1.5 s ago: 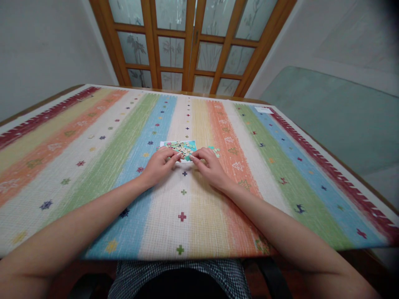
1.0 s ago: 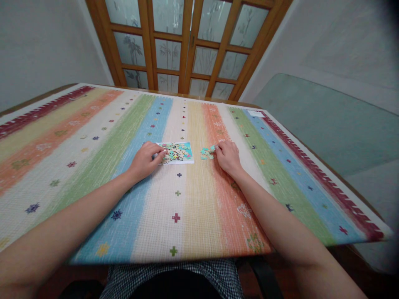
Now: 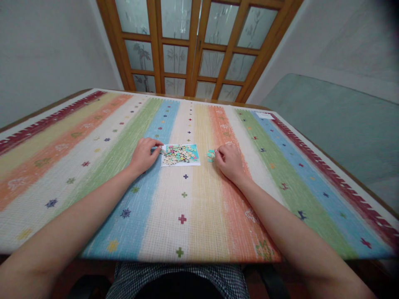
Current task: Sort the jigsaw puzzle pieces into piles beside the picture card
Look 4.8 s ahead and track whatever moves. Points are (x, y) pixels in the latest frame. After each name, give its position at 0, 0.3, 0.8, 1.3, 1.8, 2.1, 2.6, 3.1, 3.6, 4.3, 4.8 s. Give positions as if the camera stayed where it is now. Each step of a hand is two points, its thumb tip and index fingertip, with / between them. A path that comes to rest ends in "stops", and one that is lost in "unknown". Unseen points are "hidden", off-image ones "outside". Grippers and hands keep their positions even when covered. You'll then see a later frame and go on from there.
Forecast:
left hand: (160, 147)/(162, 147) (156, 152)/(162, 148) (162, 155)/(163, 151) (162, 152)/(163, 152) (164, 146)/(164, 149) (166, 151)/(167, 149) (168, 152)/(169, 148) (161, 147)/(164, 146) (161, 151)/(164, 150) (162, 148)/(161, 150) (180, 156)/(176, 160)
right hand: (216, 152)/(219, 159) (214, 153)/(217, 159) (213, 154)/(216, 160) (213, 153)/(216, 160) (213, 153)/(216, 160) (213, 154)/(215, 160) (212, 154)/(216, 160) (212, 154)/(215, 160) (212, 154)/(215, 160) (212, 154)/(215, 161) (192, 161)/(192, 163)

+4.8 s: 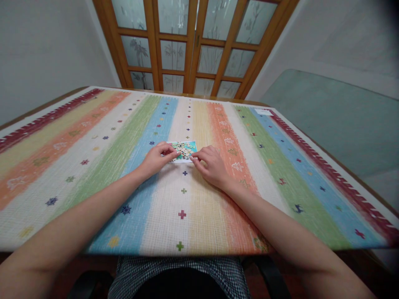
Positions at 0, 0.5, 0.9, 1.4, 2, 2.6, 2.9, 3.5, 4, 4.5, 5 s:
turquoise jigsaw piece: (180, 153) (186, 157) (213, 146) hidden hidden hidden hidden hidden hidden hidden hidden
left hand: (179, 153)/(175, 158) (184, 157)/(180, 163) (170, 146)/(171, 147) (165, 143)/(167, 144) (166, 148)/(169, 144) (160, 150)/(166, 148) (166, 149)/(172, 144) (170, 153)/(174, 146) (171, 154)/(173, 147) (168, 151)/(170, 146) (172, 154)/(171, 150)
right hand: (191, 158)/(191, 160) (186, 158)/(188, 165) (214, 143)/(214, 150) stops

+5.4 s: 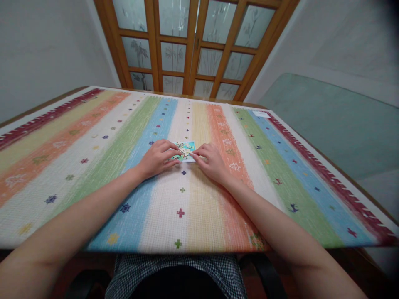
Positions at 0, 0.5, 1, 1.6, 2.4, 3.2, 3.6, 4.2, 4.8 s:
turquoise jigsaw piece: (181, 154) (185, 158) (214, 148) hidden hidden hidden hidden hidden hidden
left hand: (180, 161)/(182, 155) (183, 164)/(186, 159) (171, 150)/(174, 144) (168, 150)/(173, 146) (162, 149)/(165, 147) (161, 150)/(164, 147) (165, 150)/(165, 148) (167, 148)/(166, 153) (169, 146)/(169, 150)
right hand: (192, 155)/(190, 158) (184, 159)/(188, 165) (215, 146)/(215, 150) (214, 149)/(216, 154) (216, 147)/(219, 153) (216, 147)/(220, 153) (215, 147)/(219, 153) (216, 147)/(219, 153) (212, 146)/(215, 153)

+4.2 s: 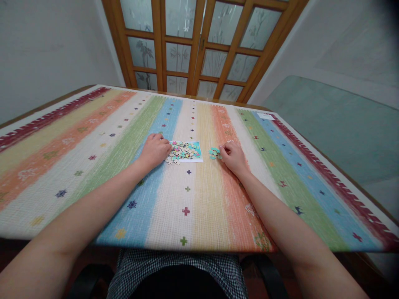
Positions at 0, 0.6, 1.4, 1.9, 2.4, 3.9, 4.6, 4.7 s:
turquoise jigsaw piece: hidden (175, 145) (192, 156) (221, 147) hidden hidden hidden hidden
left hand: (173, 147)/(171, 152) (175, 145)/(174, 149) (189, 157)/(189, 161) (173, 147)/(174, 149) (173, 148)/(174, 150) (169, 150)/(169, 149) (182, 148)/(175, 155) (185, 150)/(178, 157)
right hand: (220, 148)/(223, 154) (217, 146)/(220, 154) (193, 155)/(194, 162) (222, 143)/(224, 151) (220, 146)/(224, 151) (224, 145)/(227, 152) (204, 151)/(204, 157) (196, 155)/(196, 160)

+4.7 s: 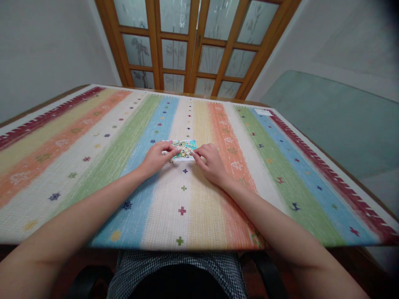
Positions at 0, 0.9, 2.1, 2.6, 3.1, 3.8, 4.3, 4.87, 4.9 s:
turquoise jigsaw piece: (180, 149) (210, 144) hidden hidden hidden hidden hidden hidden hidden
left hand: (180, 149)/(174, 156) (165, 143)/(167, 148) (152, 144)/(160, 143) (157, 148)/(162, 147) (157, 153)/(161, 150) (167, 155)/(168, 154) (168, 153)/(167, 155) (177, 152)/(174, 155) (178, 152)/(175, 156)
right hand: (192, 154)/(192, 159) (211, 142)/(212, 150) (220, 143)/(222, 148) (220, 143)/(222, 149) (219, 143)/(221, 149) (220, 143)/(222, 149) (219, 143)/(222, 149) (192, 152)/(191, 156) (189, 154)/(188, 157)

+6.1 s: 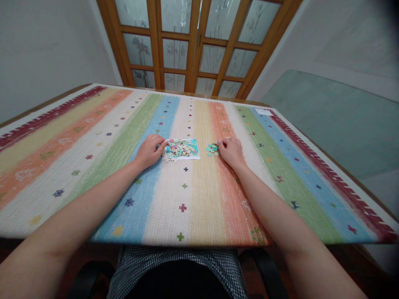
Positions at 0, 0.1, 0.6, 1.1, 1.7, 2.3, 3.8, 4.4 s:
turquoise jigsaw piece: hidden hidden hidden hidden hidden hidden (186, 154) (201, 144)
left hand: (167, 143)/(168, 147) (167, 143)/(168, 147) (164, 142)/(168, 141) (166, 147)/(171, 142) (165, 145)/(172, 143) (165, 147)/(167, 144) (182, 157)/(182, 156) (173, 149)/(175, 142)
right hand: (220, 141)/(219, 147) (219, 142)/(220, 147) (221, 140)/(223, 146) (220, 140)/(222, 147) (219, 140)/(222, 147) (219, 141)/(222, 147) (190, 152)/(187, 163) (201, 142)/(202, 150)

